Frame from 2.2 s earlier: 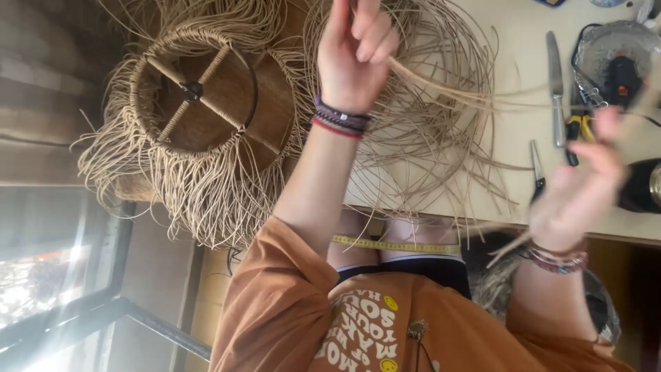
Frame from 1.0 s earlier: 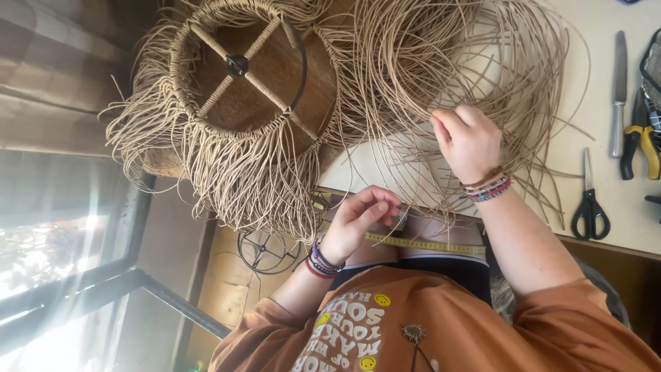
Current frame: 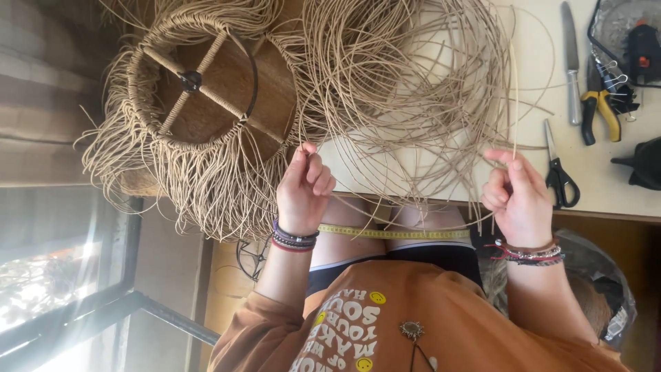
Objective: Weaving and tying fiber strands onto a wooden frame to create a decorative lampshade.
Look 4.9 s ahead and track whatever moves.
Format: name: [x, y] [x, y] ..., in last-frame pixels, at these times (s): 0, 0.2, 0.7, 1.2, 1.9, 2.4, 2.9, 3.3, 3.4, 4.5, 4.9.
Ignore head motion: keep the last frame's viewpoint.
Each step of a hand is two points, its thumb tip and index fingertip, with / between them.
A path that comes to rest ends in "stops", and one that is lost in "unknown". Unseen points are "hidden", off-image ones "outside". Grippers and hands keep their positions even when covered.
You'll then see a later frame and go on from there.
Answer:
tan fiber strands: [413, 226] [429, 241] [461, 220] [424, 223] [413, 212] [419, 220] [411, 243] [413, 243] [408, 229] [414, 228] [417, 235]
left hand: [300, 152]/[313, 152] [367, 198]/[358, 232] [369, 205]/[385, 212] [396, 208]/[409, 192] [302, 169]/[316, 179] [423, 254]/[422, 254] [395, 211]/[419, 212] [386, 202]/[407, 216] [395, 205]/[416, 224] [387, 196]/[398, 189] [394, 199]/[399, 194]
right hand: [515, 159]/[487, 154] [495, 177]/[478, 181] [471, 177]/[450, 179] [421, 191]/[408, 199] [487, 189]/[479, 207] [418, 219]/[401, 230] [417, 243]/[404, 260] [420, 251]/[406, 251] [411, 254]/[398, 233] [414, 234]/[396, 236] [417, 236]/[402, 242]

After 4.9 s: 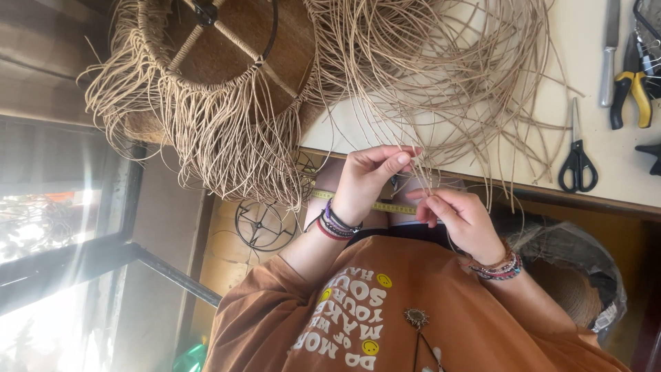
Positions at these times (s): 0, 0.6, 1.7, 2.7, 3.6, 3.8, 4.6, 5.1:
tan fiber strands: [430, 194] [429, 192] [429, 192] [426, 177] [391, 200] [379, 195] [295, 108] [246, 47]
left hand: [411, 154]/[416, 150] [426, 169]/[426, 162] [348, 185]/[349, 181] [360, 178]/[365, 177] [316, 231]/[316, 237] [297, 236]/[302, 239] [312, 176]/[321, 156] [285, 108]/[274, 77]
right hand: [429, 197]/[412, 203] [430, 197]/[410, 198] [515, 211]/[508, 205] [498, 183]/[493, 187] [461, 183]/[462, 179] [453, 179]/[457, 179] [307, 68]/[289, 74] [244, 36]/[238, 41]

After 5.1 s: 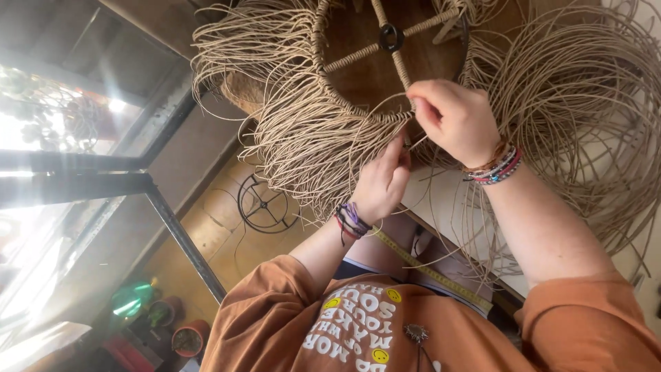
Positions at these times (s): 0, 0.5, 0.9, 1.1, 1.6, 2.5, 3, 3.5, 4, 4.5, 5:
tan fiber strands: [405, 98] [408, 120] [409, 121] [409, 120] [420, 119] [422, 113] [421, 109] [419, 122] [422, 168] [419, 120] [413, 119]
left hand: [403, 168]/[406, 131] [406, 152]/[406, 125] [415, 155]/[397, 125] [415, 147]/[398, 126] [416, 167]/[410, 165] [418, 104]/[416, 108] [401, 144]/[415, 107] [330, 228]/[328, 192] [422, 157]/[436, 122] [401, 55]/[398, 90] [379, 82]/[374, 113]
right hand: [416, 93]/[407, 94] [414, 110]/[408, 115] [411, 114]/[417, 121] [418, 117]/[403, 109] [441, 131]/[428, 123] [430, 123]/[429, 119] [430, 141]/[416, 129] [430, 140]/[417, 140] [428, 140]/[412, 138] [427, 133]/[432, 141] [416, 126]/[412, 136]

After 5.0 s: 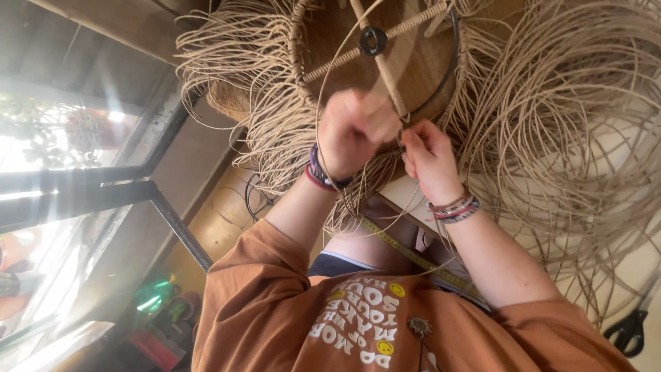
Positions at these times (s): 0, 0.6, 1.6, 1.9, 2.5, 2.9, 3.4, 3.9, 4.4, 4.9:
tan fiber strands: [401, 129] [407, 207] [406, 121] [405, 118] [406, 122] [404, 127] hidden hidden hidden hidden
tan fiber strands: hidden hidden hidden hidden hidden hidden hidden hidden [525, 326] [424, 253]
left hand: [355, 101]/[355, 130] [400, 206]/[394, 198] [415, 127]/[391, 107] [412, 124]/[399, 114] [409, 127]/[394, 124] [343, 152]/[361, 135] [409, 211]/[426, 202] [489, 269]/[511, 249] [478, 246]/[480, 272] [397, 294]/[424, 311]
right hand: [408, 131]/[405, 142] [398, 203]/[396, 207] [422, 122]/[407, 106] [421, 122]/[413, 114] [421, 115]/[417, 112] [441, 178]/[448, 141] [533, 181]/[537, 168] [620, 178]/[658, 117] [629, 319]/[639, 310] outside

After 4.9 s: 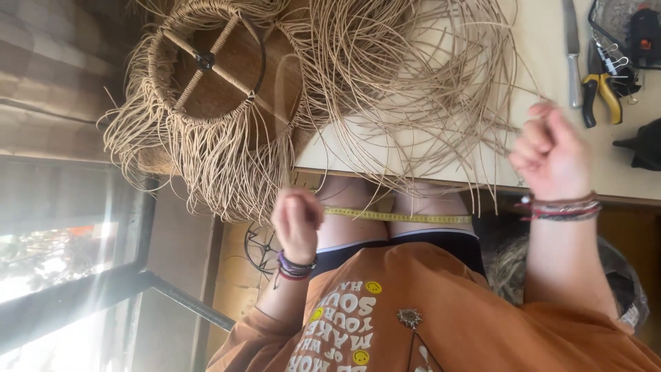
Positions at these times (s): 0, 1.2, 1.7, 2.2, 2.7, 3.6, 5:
tan fiber strands: [287, 155] [362, 181] [337, 233] [386, 185] [401, 196] [392, 197] [368, 175]
left hand: [288, 197]/[317, 201] [289, 131]/[307, 129] [305, 153]/[326, 161] [382, 177]/[397, 166] [368, 182]/[320, 127] [402, 232]/[380, 168] [290, 188]/[295, 182]
right hand: [556, 106]/[536, 114] [414, 193]/[410, 214] [498, 143]/[477, 158] [392, 193]/[384, 223] [406, 188]/[406, 209] [399, 205]/[400, 206] [446, 176]/[460, 181]

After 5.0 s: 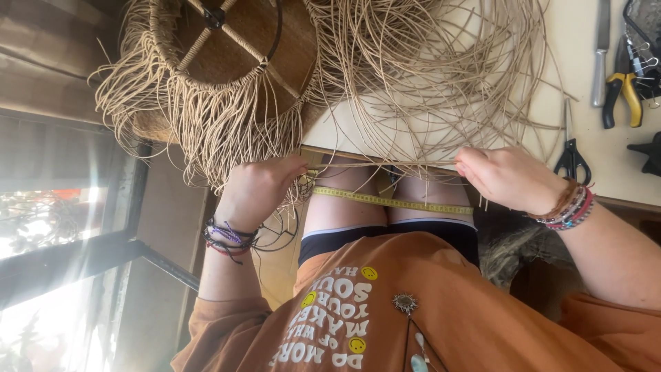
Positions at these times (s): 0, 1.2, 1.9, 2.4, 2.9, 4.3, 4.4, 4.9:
tan fiber strands: [382, 161] [244, 59] [274, 70] [285, 74] [277, 63] [278, 61] [271, 58] [256, 60]
left hand: [299, 169]/[305, 163] [306, 101]/[277, 82] [309, 90]/[286, 90] [312, 104]/[308, 111] [261, 43]/[262, 53] [243, 59]/[267, 67] [231, 38]/[255, 61] [173, 18]/[192, 53]
right hand: [462, 168]/[475, 174] [251, 50]/[249, 52] [269, 64]/[271, 61] [293, 72]/[281, 78] [285, 67]/[282, 55] [295, 75]/[290, 81] [292, 67]/[291, 71] [294, 77]/[306, 82]

